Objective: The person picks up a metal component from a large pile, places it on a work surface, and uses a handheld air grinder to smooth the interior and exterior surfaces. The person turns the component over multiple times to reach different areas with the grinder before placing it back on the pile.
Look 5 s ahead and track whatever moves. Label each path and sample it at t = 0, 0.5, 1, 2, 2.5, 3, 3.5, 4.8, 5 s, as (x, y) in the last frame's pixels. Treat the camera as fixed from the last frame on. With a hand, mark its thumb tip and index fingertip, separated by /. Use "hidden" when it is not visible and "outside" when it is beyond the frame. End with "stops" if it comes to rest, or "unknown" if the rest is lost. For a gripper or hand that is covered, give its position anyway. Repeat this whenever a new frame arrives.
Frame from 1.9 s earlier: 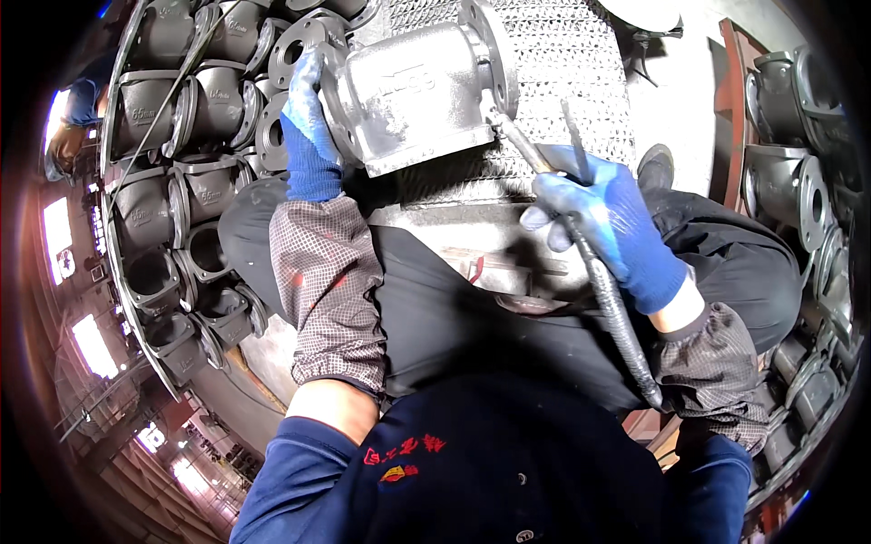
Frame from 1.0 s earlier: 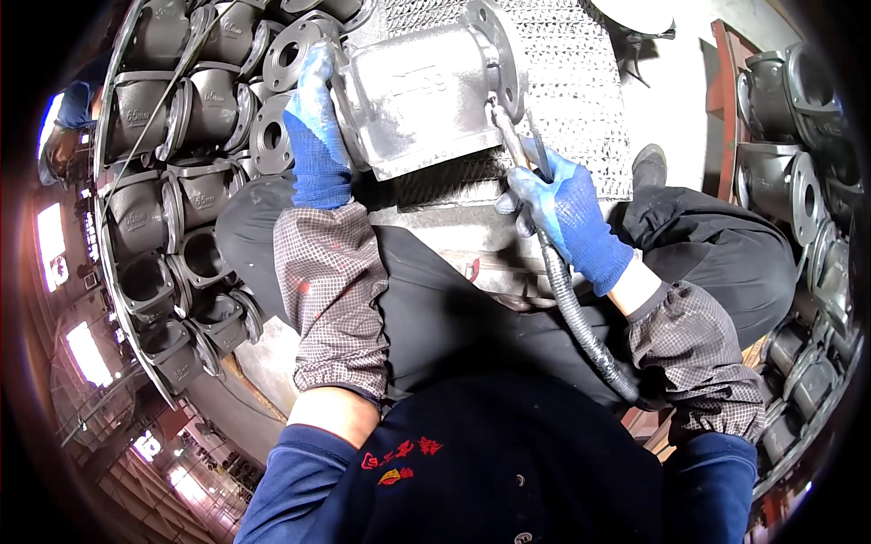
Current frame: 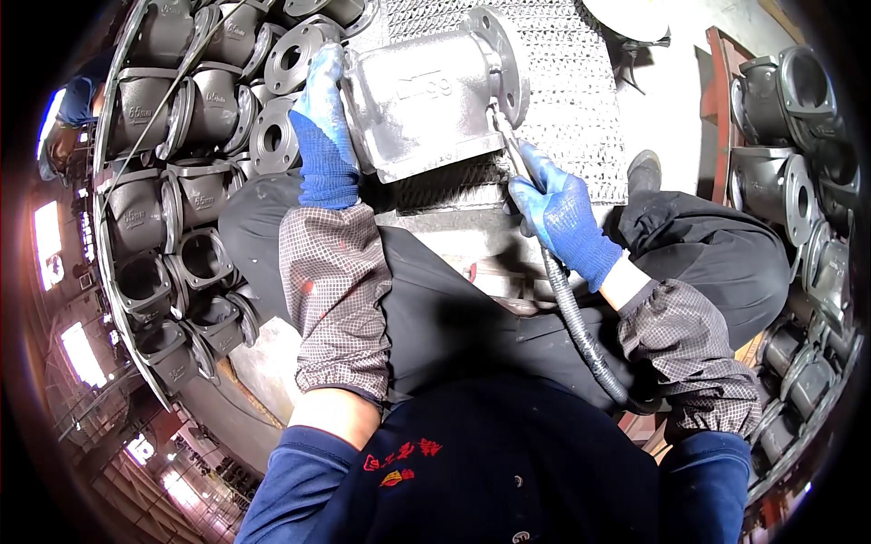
gray flanged cast metal valve body: (427, 99) (430, 100) (449, 98) (504, 95) (524, 125) (476, 155) (418, 142) (522, 95) (521, 93)
air grinder with ribbed hose: (524, 173) (526, 169) (547, 130) (667, 73) (631, 93) (556, 61) (509, 64) (635, 91) (630, 93)
thin flat metal chisel: (549, 142) (562, 132) (575, 122) (713, 56) (661, 56) (617, 34) (555, 42) (668, 94) (663, 85)
left hand: (322, 70)/(330, 47) (331, 62)/(339, 43) (364, 74)/(361, 42) (560, 138)/(575, 67) (421, 57)/(409, 22) (374, 79)/(414, 69) (324, 106)/(311, 53) (415, 78)/(430, 68) (432, 51)/(449, 54)
right hand: (516, 185)/(518, 150) (522, 181)/(520, 148) (544, 146)/(538, 120) (670, 61)/(642, 52) (624, 80)/(608, 81) (562, 80)/(535, 61) (502, 72)/(501, 86) (627, 91)/(620, 96) (622, 89)/(614, 95)

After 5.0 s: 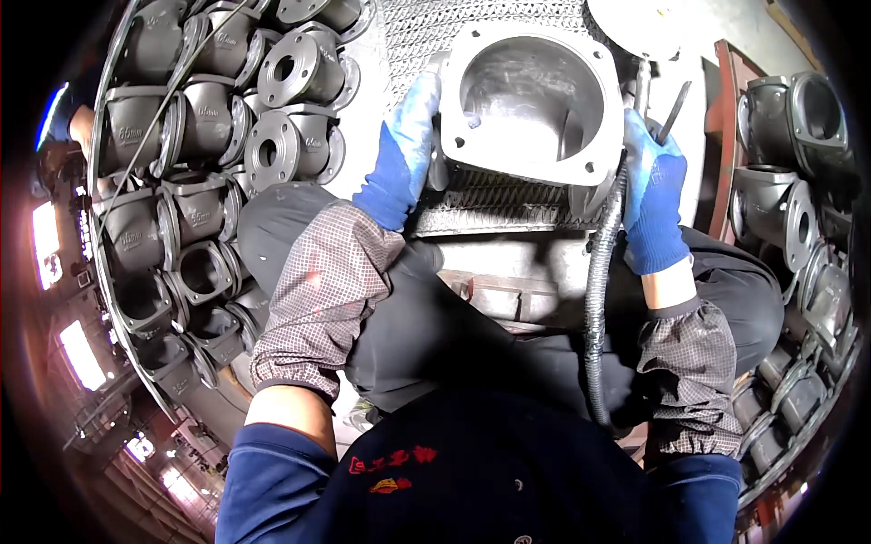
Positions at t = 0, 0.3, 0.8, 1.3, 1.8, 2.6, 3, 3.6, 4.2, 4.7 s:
gray flanged cast metal valve body: (524, 116) (524, 101) (512, 124) (502, 139) (512, 148) (507, 150) (504, 146) stops
air grinder with ribbed hose: (638, 120) (639, 103) (622, 120) (530, 96) (516, 107) (511, 121) (512, 120) (513, 118) (512, 126) (517, 119)
thin flat metal chisel: (674, 113) (676, 103) (665, 125) (508, 51) (489, 63) (459, 92) stops
left hand: (432, 75)/(449, 73) (437, 51)/(457, 47) (424, 100)/(435, 71) (408, 134)/(416, 103) (413, 136)/(424, 97) (408, 133)/(421, 102) (407, 128)/(419, 102) (409, 119)/(421, 101) (412, 109)/(426, 108) (414, 111)/(422, 105)
right hand: (630, 116)/(621, 119) (635, 106)/(621, 106) (625, 131)/(618, 126) (525, 66)/(535, 86) (513, 73)/(522, 93) (505, 92)/(510, 105) (500, 95)/(504, 105) (497, 109)/(499, 115) (504, 117)/(499, 111) (491, 118)/(503, 126)

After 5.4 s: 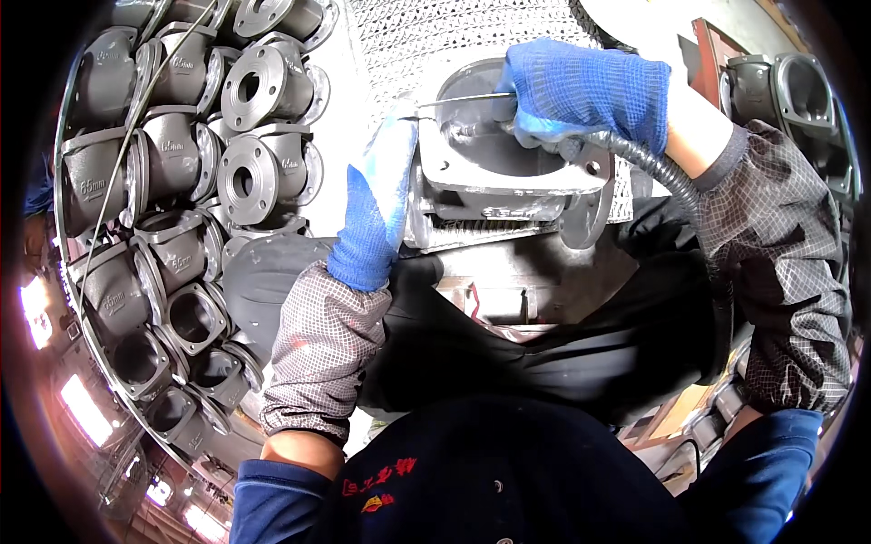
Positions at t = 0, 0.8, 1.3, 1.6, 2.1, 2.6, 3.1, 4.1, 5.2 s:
gray flanged cast metal valve body: (509, 150) (504, 150) (508, 140) (507, 134) (452, 138) (440, 134) (450, 132) (464, 177) (422, 106)
air grinder with ribbed hose: (536, 131) (539, 83) (635, 118) (612, 115) (562, 110) (575, 192) (578, 208) (585, 225) (532, 109)
thin flat metal chisel: (468, 99) (527, 15) (617, 71) (648, 97) (591, 76) (583, 105) (589, 114) (591, 131) (561, 58)
left hand: (411, 136)/(419, 122) (391, 129)/(408, 116) (416, 129)/(420, 99) (411, 122)/(415, 86) (354, 147)/(359, 104) (371, 171)/(359, 136) (405, 182)/(406, 153) (481, 252)/(377, 162) (339, 106)/(335, 49)
right hand: (525, 139)/(514, 127) (570, 99)/(560, 98) (645, 121)/(623, 121) (610, 114)/(601, 103) (554, 105)/(549, 95) (550, 133)/(545, 118) (556, 135)/(545, 126) (560, 156)/(553, 145) (526, 82)/(520, 77)

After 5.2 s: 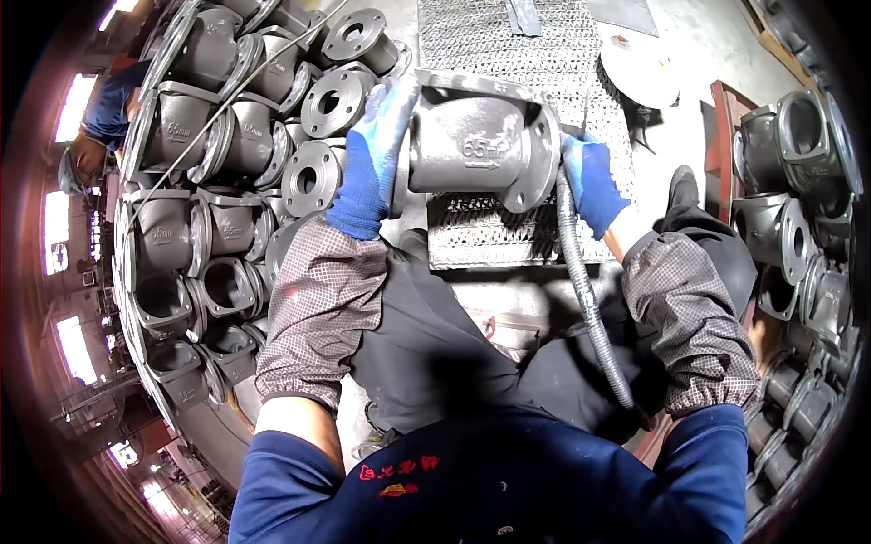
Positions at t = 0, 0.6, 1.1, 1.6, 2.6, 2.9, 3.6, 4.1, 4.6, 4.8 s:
gray flanged cast metal valve body: (471, 139) (451, 142) (448, 143) (489, 148) (466, 137) (477, 157) (472, 152) (458, 143) (460, 146) (473, 142)
air grinder with ribbed hose: (559, 156) (551, 174) (552, 170) (583, 174) (565, 163) (576, 177) (574, 138) (556, 219) (530, 215) (548, 204)
thin flat metal chisel: (585, 114) (562, 112) (564, 104) (601, 120) (583, 113) (596, 127) (598, 89) (604, 232) (559, 236) (578, 219)
left hand: (411, 122)/(415, 80) (352, 106)/(367, 88) (356, 105)/(377, 92) (431, 142)/(439, 106) (393, 130)/(397, 99) (403, 138)/(414, 103) (383, 82)/(402, 89) (368, 73)/(389, 75) (377, 72)/(399, 76) (396, 63)/(413, 71)
right hand: (555, 132)/(552, 130) (535, 129)/(527, 127) (539, 125)/(527, 128) (573, 140)/(558, 145) (555, 122)/(541, 125) (563, 159)/(548, 162) (560, 122)/(545, 117) (557, 243)/(561, 205) (525, 244)/(538, 208) (540, 230)/(554, 192)

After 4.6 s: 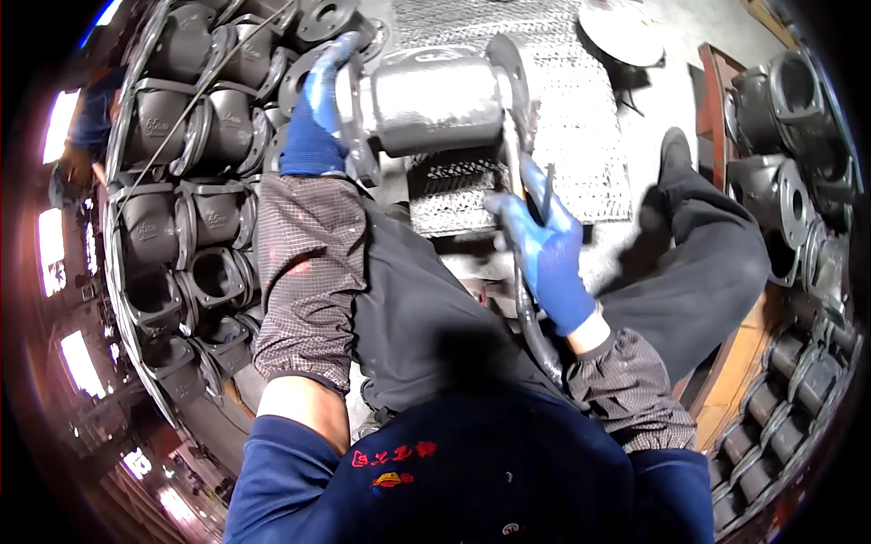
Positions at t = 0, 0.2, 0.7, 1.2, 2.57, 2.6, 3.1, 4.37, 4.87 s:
gray flanged cast metal valve body: (435, 103) (450, 97) (453, 96) (454, 97) (475, 126) (479, 129) (479, 136) stops
air grinder with ribbed hose: (514, 171) (533, 159) (437, 173) (422, 189) (580, 128) (582, 129) (511, 134) (471, 172) (610, 103)
thin flat metal chisel: (547, 192) (566, 174) (484, 165) (463, 173) (597, 69) (599, 68) (565, 115) (501, 157) (651, 97)
left hand: (348, 38)/(371, 40) (365, 26)/(384, 33) (360, 28)/(375, 27) (364, 24)/(389, 30) (397, 72)/(407, 53) (400, 77)/(409, 60) (356, 103)/(394, 90) (352, 105)/(398, 92) (371, 111)/(403, 99)
right hand: (510, 201)/(523, 164) (526, 186)/(539, 147) (450, 208)/(442, 165) (430, 217)/(421, 178) (570, 87)/(559, 104) (572, 91)/(561, 108) (528, 159)/(503, 122) (483, 188)/(465, 155) (603, 111)/(595, 97)

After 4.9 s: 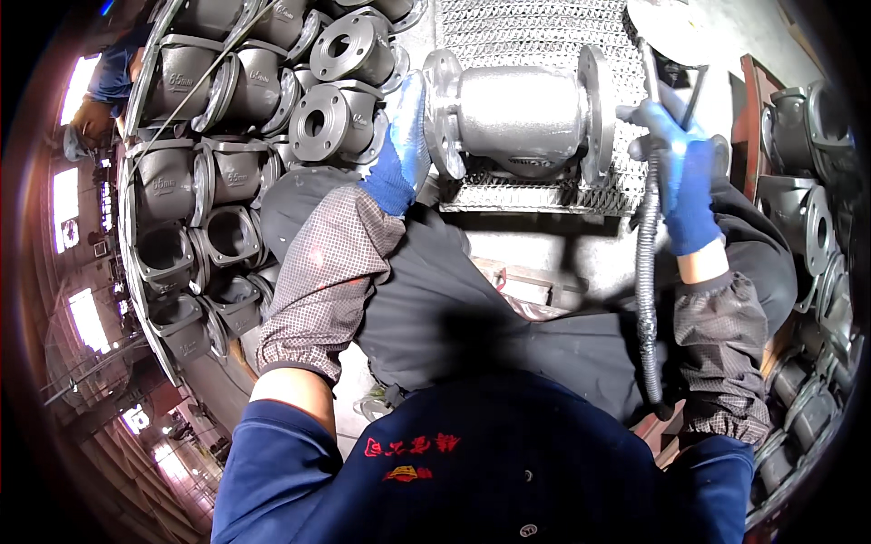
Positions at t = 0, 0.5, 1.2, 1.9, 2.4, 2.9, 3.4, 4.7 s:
gray flanged cast metal valve body: (519, 117) (530, 133) (511, 126) (498, 100) (499, 102) (497, 102) (497, 101) (531, 113)
air grinder with ribbed hose: (653, 98) (638, 157) (609, 128) (662, 95) (653, 79) (627, 108) (568, 106) (640, 143)
thin flat metal chisel: (694, 98) (664, 85) (639, 66) (700, 60) (678, 37) (687, 85) hidden (674, 95)
left hand: (411, 78)/(445, 70) (436, 58)/(443, 33) (417, 45)/(430, 29) (419, 41)/(439, 36) (417, 47)/(433, 37) (406, 37)/(424, 32) (421, 44)/(437, 37) (462, 48)/(469, 29)
right hand: (646, 104)/(638, 90) (627, 110)/(612, 103) (600, 84)/(585, 93) (691, 97)/(656, 90) (675, 74)/(644, 70) (647, 118)/(616, 122) (584, 111)/(551, 111) (644, 114)/(632, 111)

